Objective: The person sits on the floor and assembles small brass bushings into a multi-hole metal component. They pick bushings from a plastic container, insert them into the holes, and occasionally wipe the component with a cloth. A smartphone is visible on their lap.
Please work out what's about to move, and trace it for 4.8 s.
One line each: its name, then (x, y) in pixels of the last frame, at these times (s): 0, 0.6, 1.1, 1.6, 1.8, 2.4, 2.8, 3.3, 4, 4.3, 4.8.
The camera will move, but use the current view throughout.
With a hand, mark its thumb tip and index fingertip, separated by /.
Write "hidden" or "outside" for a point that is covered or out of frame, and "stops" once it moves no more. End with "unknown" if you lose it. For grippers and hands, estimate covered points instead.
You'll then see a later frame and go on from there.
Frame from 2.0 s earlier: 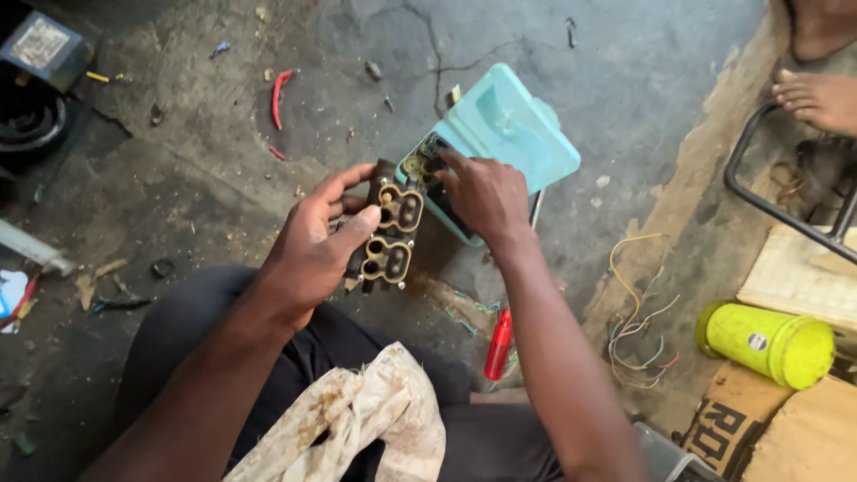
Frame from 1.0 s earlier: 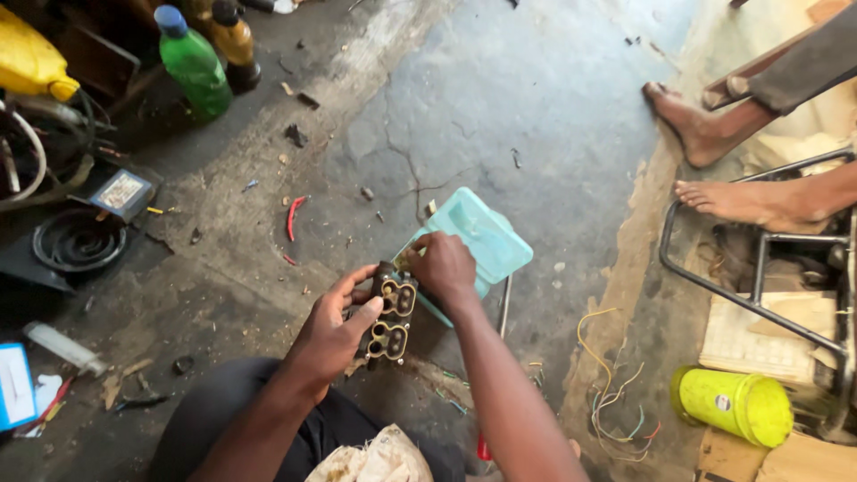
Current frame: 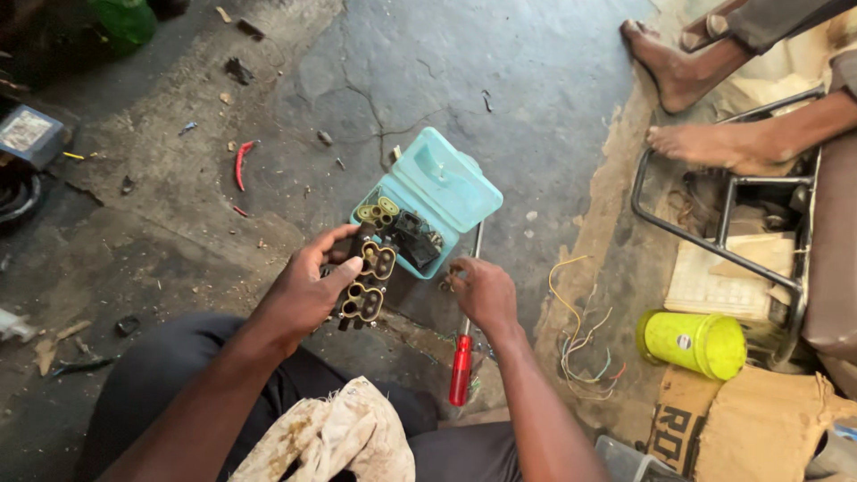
black multi-hole metal component: (366, 281) (367, 286) (380, 307) (382, 312) (379, 311) (389, 316) (388, 317) stops
small brass bushing: (453, 274) (446, 274) (447, 277) (462, 274) (461, 273) (436, 291) (406, 289) stops
left hand: (359, 264)/(359, 230) (360, 272)/(362, 237) (376, 291)/(385, 260) (380, 296)/(389, 264) (380, 292)/(390, 265) (396, 296)/(405, 269) stops
right hand: (450, 279)/(453, 265) (475, 265)/(476, 261) (448, 276)/(452, 265) (475, 279)/(462, 262) (471, 281)/(462, 262) (440, 305)/(433, 281) (417, 308)/(421, 281) (408, 309)/(410, 285) (410, 308)/(403, 284) (407, 310)/(402, 284) (409, 307)/(410, 283)

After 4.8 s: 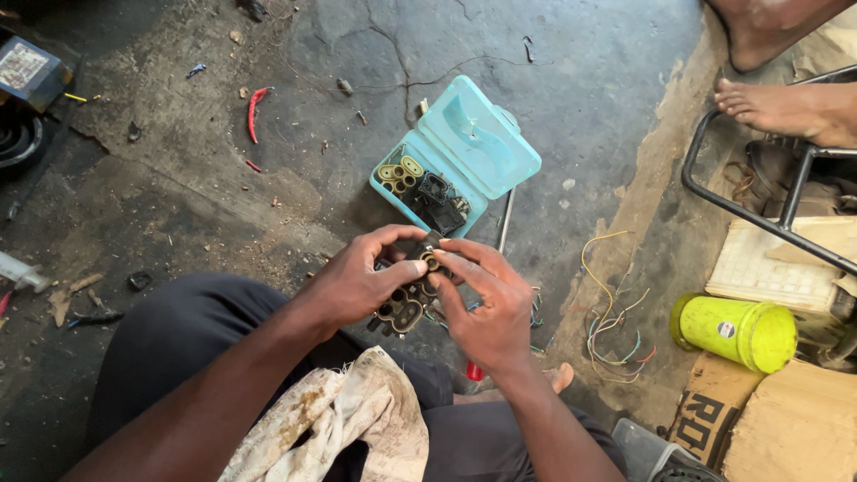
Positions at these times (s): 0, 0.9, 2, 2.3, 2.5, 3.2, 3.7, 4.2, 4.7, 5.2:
right hand: (436, 277)/(440, 252) (438, 269)/(434, 251) (441, 275)/(450, 250) (448, 268)/(452, 242) stops

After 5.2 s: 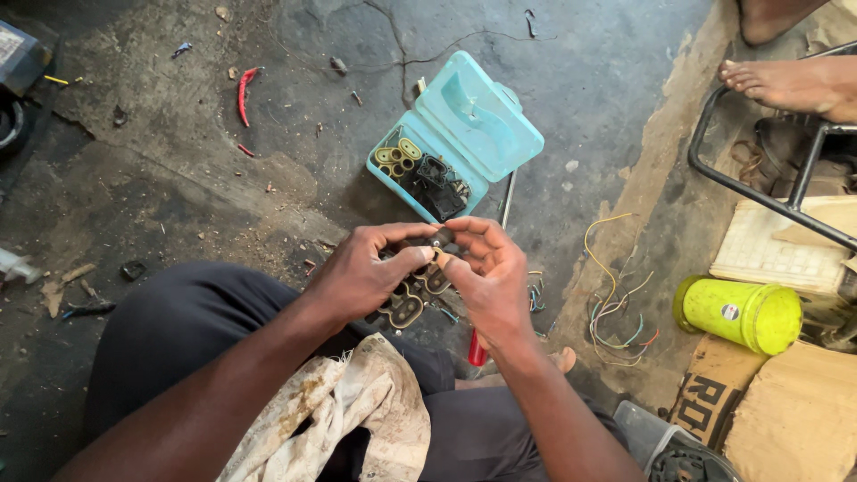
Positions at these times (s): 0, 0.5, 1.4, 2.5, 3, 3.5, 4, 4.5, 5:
right hand: (445, 260)/(449, 226) (444, 262)/(451, 241) (436, 257)/(441, 237) (450, 262)/(454, 266) unknown

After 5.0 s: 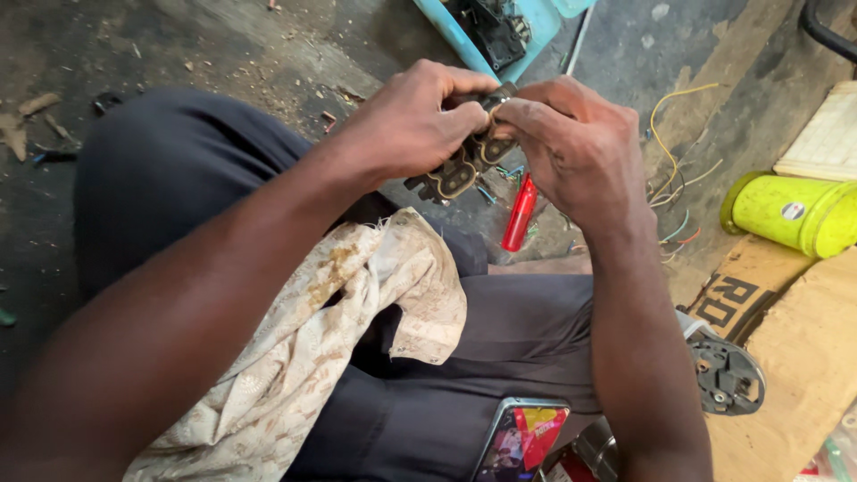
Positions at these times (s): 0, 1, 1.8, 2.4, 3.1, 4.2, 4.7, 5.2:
black multi-hole metal component: (465, 150) (457, 157) (446, 160) (462, 149) (459, 140) (465, 140) (462, 140) (457, 129)
small brass bushing: (491, 116) hidden hidden (490, 114) (526, 97) (526, 108) (542, 88) (588, 68)
left hand: (478, 114)/(495, 90) (473, 123)/(492, 114) (465, 121)/(476, 101) (467, 115)/(485, 98) (472, 108)/(476, 81) (475, 111)/(481, 81) (472, 110)/(477, 79) (465, 97)/(474, 63)
right hand: (511, 123)/(506, 115) (501, 145)/(496, 117) (484, 150)/(486, 120) (488, 134)/(498, 101) (534, 109)/(538, 75) (522, 120)/(539, 94) (553, 109)/(554, 80) (586, 78)/(590, 54)

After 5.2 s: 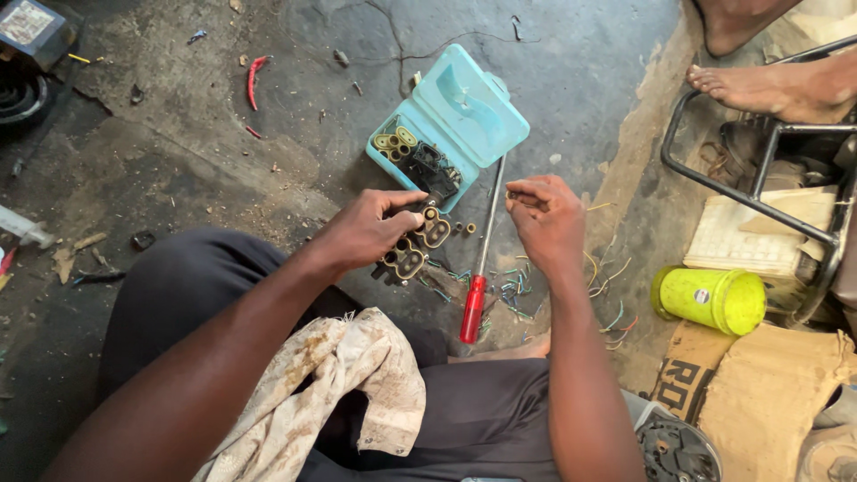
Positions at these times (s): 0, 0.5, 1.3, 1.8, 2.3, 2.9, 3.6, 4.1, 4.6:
small brass bushing: (510, 195) (476, 211) stops
small brass bushing: (470, 229) (470, 229) (499, 196) (433, 219) stops
right hand: (510, 202)/(510, 186) (479, 216)/(480, 199) (500, 209)/(499, 193) (440, 231)/(443, 207) (437, 231)/(439, 209) (443, 225)/(443, 210) (440, 226)/(443, 217) (446, 222)/(444, 214) (437, 221)/(442, 213)

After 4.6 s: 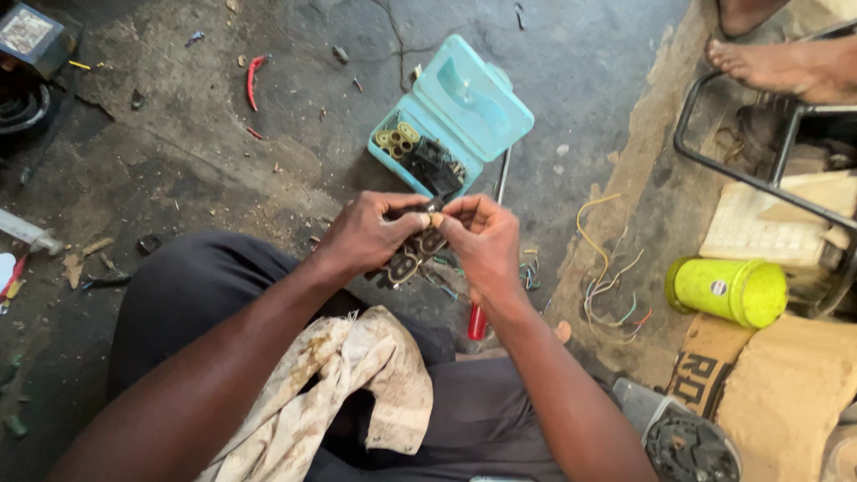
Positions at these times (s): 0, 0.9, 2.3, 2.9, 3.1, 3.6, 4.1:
black multi-hole metal component: (412, 248) hidden (429, 280) (437, 276) (432, 271) (433, 266) (414, 239)
small brass bushing: (431, 217) hidden (451, 249) (449, 241) (449, 237) (447, 229) (422, 201)
right hand: (440, 218)/(445, 210) (482, 254)/(486, 252) (466, 254)/(464, 244) outside/(530, 429) outside/(572, 434) (569, 361)/(572, 357) (511, 205)/(515, 201)

